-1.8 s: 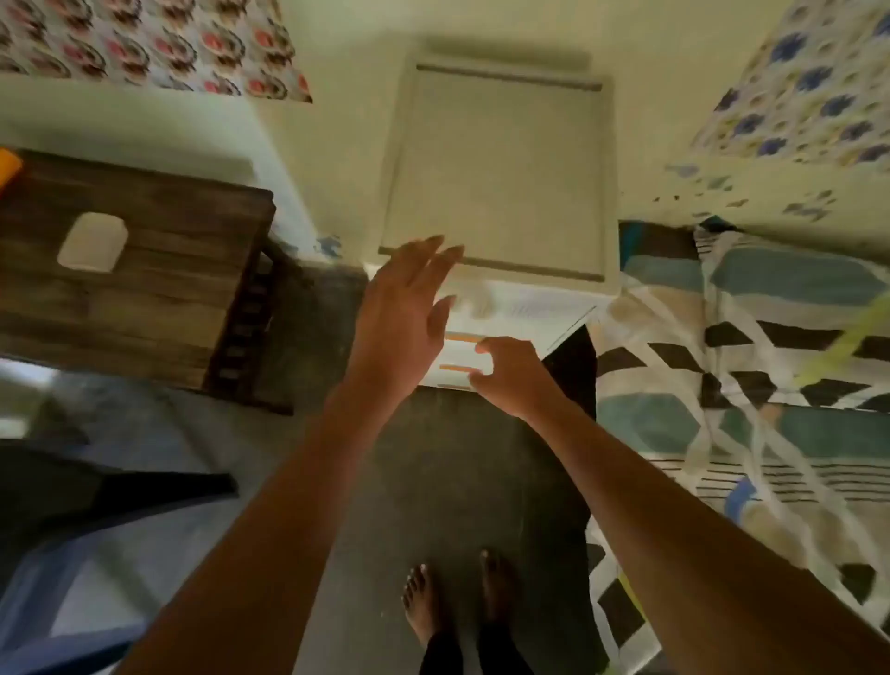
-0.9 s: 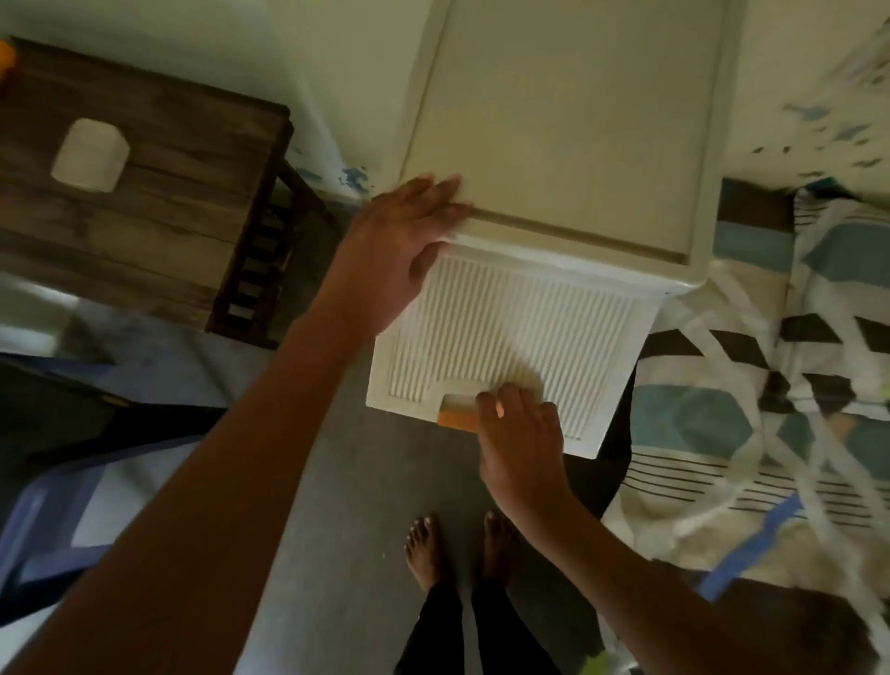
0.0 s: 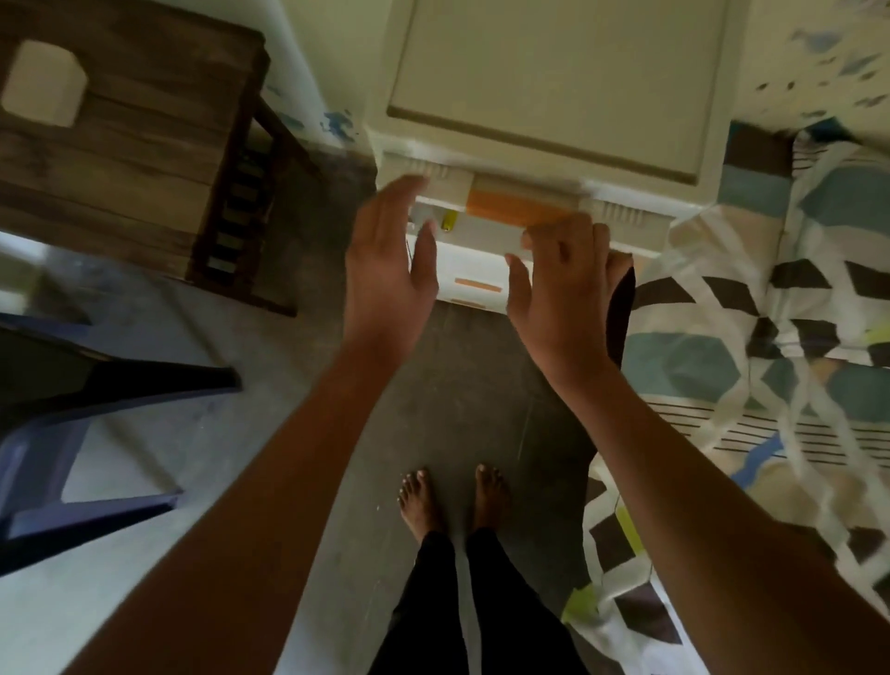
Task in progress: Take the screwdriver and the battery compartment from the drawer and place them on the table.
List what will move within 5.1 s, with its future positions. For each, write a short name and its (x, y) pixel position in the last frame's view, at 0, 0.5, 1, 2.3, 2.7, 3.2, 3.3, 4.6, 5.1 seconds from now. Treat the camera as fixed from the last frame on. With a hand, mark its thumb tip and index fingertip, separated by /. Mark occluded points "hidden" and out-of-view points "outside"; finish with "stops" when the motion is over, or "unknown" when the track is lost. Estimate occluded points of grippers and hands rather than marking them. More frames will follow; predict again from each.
white ribbed drawer flap with orange handle: (517, 206) (519, 210) (519, 210) (519, 210) (535, 210) (505, 293) (504, 292) (506, 239) (506, 239)
yellow screwdriver: (449, 220) (449, 220) (458, 227) (493, 36) (495, 64) (495, 64) (495, 64) (495, 64) (512, 37)
small blue box of batteries: hidden (562, 241) (557, 252) (641, 43) stops
left hand: (424, 222)/(417, 189) (459, 228)/(443, 210) (452, 241)/(447, 244) (488, 66)/(474, 86) (498, 79)/(460, 82) (454, 133)/(443, 97) (451, 134)/(441, 95) (438, 145)/(395, 112) (518, 76)/(487, 63)
right hand: (521, 257)/(531, 244) (548, 238)/(550, 259) (545, 259)/(546, 263) (624, 60)/(607, 105) (542, 231)/(546, 200) (516, 379)/(503, 363) (506, 380)/(496, 359) (587, 246)/(588, 255) (634, 79)/(649, 118)

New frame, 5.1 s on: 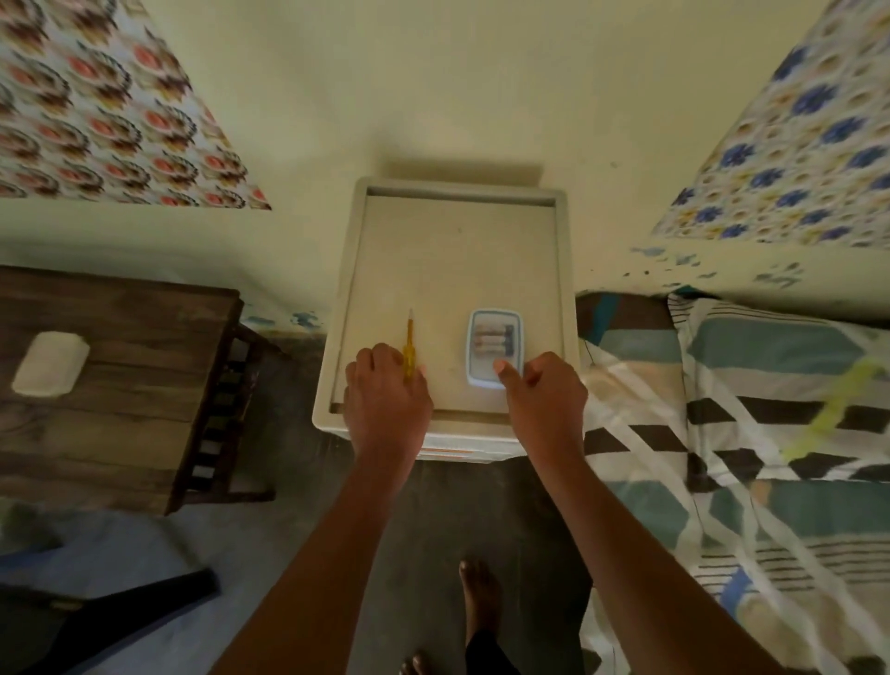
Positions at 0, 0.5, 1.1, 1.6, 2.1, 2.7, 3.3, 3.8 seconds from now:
yellow screwdriver: (409, 355) (312, 378) outside outside outside outside outside outside
small blue box of batteries: (494, 348) (413, 365) outside outside outside outside (47, 349) (97, 361)
left hand: (420, 369)/(397, 362) (317, 398)/(321, 401) outside outside outside outside outside (1, 359)/(2, 358)
right hand: (501, 360)/(520, 382) (433, 377)/(452, 385) outside/(20, 447) outside outside outside (60, 362)/(40, 350) (102, 368)/(97, 372)

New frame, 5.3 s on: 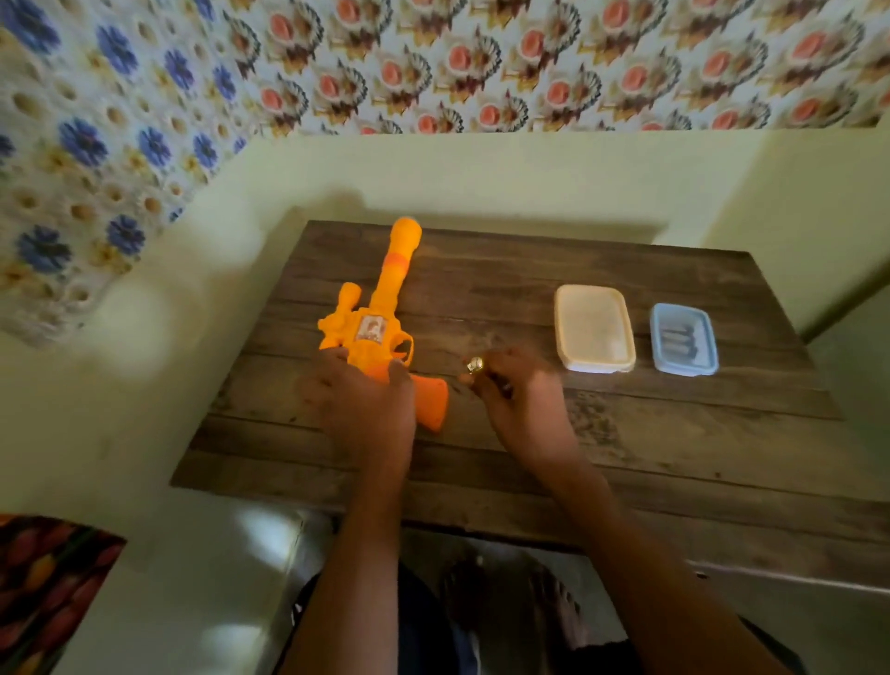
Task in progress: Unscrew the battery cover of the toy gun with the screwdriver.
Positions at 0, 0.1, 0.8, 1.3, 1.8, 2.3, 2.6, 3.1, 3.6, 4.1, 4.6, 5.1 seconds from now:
yellow screwdriver: (474, 369) (468, 356) (480, 350) (488, 345) (478, 343) (467, 349) (454, 351) (451, 361) (453, 361) (446, 361) stops
orange toy gun: (371, 327) (371, 329) (391, 317) (399, 313) stops
orange battery cover: (428, 401) (429, 403) (440, 409) (451, 403) stops
left hand: (401, 359)/(349, 354) (414, 362)/(341, 349) (422, 351)/(376, 349) (441, 344)/(412, 346) (441, 346)/(420, 344) (445, 352)/(424, 348) (438, 362)/(424, 352) (443, 348)/(421, 346) (443, 351)/(420, 347) (443, 347)/(425, 349) stops
right hand: (469, 376)/(467, 369) (454, 368)/(452, 362) (473, 346)/(472, 332) (477, 344)/(485, 335) (463, 350)/(471, 339) (456, 349)/(463, 312) (449, 354)/(442, 325) (467, 345)/(448, 324) (457, 340)/(449, 310) (453, 340)/(445, 318) (458, 342)/(451, 305) (452, 343)/(446, 319)

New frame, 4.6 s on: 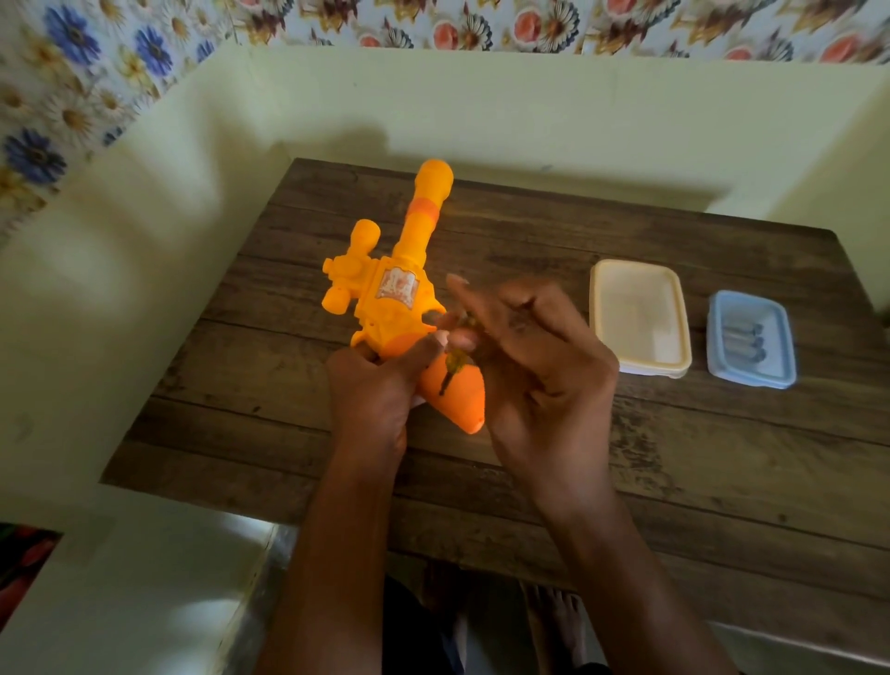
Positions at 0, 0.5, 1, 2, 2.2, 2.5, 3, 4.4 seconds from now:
yellow screwdriver: (455, 360) (450, 364) (458, 355) (460, 354) (458, 356) (461, 345) (461, 351) (461, 344)
right hand: (471, 334)/(465, 283) (464, 336)/(457, 302) (483, 329)/(471, 275) (481, 330)/(475, 278) (463, 327)/(469, 280) (459, 335)/(471, 290) (478, 325)/(481, 278) (478, 340)/(479, 268)

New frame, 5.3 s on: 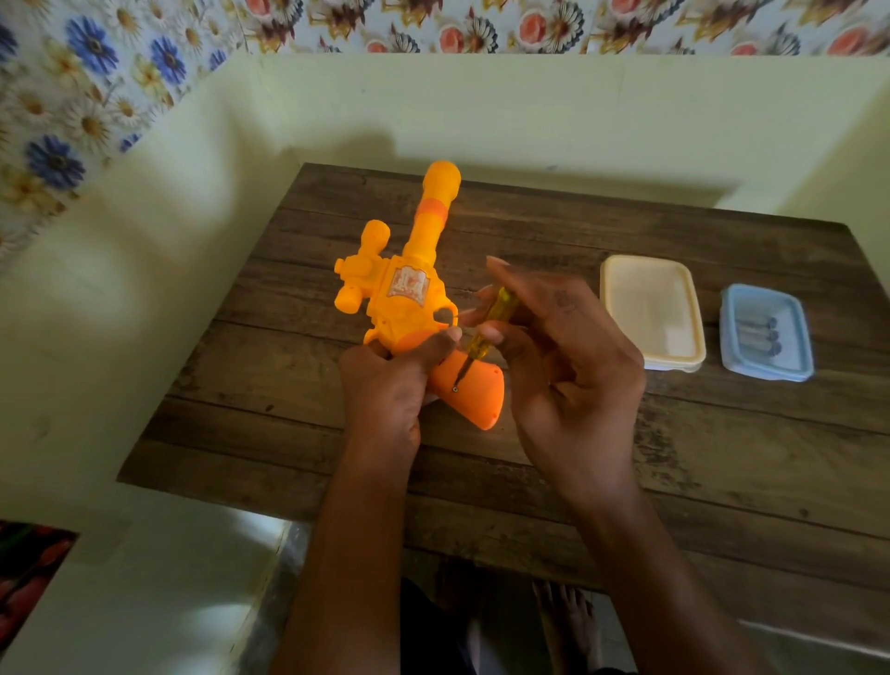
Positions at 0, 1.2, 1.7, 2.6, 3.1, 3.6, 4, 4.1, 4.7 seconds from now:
yellow screwdriver: (485, 331) (478, 295) (482, 309) stops
orange toy gun: (409, 284) (388, 286) (418, 262) (505, 264) (506, 265) (510, 270) (510, 270) (507, 267) (376, 283)
orange battery cover: (473, 388) (447, 387) (446, 378) hidden hidden hidden hidden hidden (428, 393)
tiny silver screw: (458, 388) (431, 393) hidden hidden hidden hidden (499, 390) (501, 390) (502, 409)
left hand: (465, 323)/(424, 316) (424, 327)/(396, 314) (446, 319)/(429, 308) (534, 311)/(478, 317) (538, 312)/(480, 317) (547, 323)/(489, 320) (544, 321)/(489, 318) (542, 318)/(487, 317) (401, 324)/(389, 328)
right hand: (502, 324)/(504, 268) (485, 345)/(466, 321) (478, 367)/(460, 349) (487, 389)/(473, 363) (486, 393)/(472, 365) (490, 400)/(479, 370) (498, 402)/(479, 372) (501, 401)/(481, 372) (484, 389)/(491, 390)

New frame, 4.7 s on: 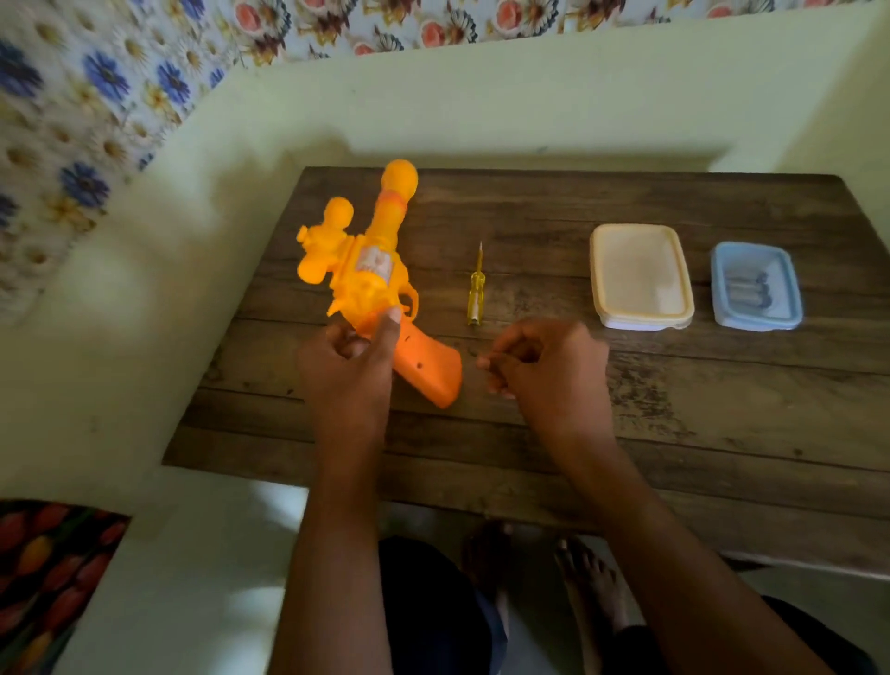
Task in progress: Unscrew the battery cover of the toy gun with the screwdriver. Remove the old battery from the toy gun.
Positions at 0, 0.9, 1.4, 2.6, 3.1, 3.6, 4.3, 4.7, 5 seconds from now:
orange toy gun: (373, 264) (357, 299) (364, 301) (356, 298) (369, 264) (388, 263) (389, 266) (386, 268) (382, 262)
orange battery cover: (428, 363) (427, 377) (408, 370) (424, 372) (443, 344) (437, 352) (500, 363) (551, 367) (548, 371)
tiny silver screw: (500, 374) (506, 398) stops
left hand: (399, 301)/(389, 306) (380, 307)/(365, 329) (530, 291)/(537, 290) unknown
right hand: (482, 358)/(488, 357) (476, 362)/(506, 378) (580, 317)/(596, 307) (423, 407)/(426, 344) (446, 377)/(442, 319) (444, 385)/(447, 353) (488, 356)/(478, 336) (561, 383)/(550, 372) (536, 374)/(538, 357)

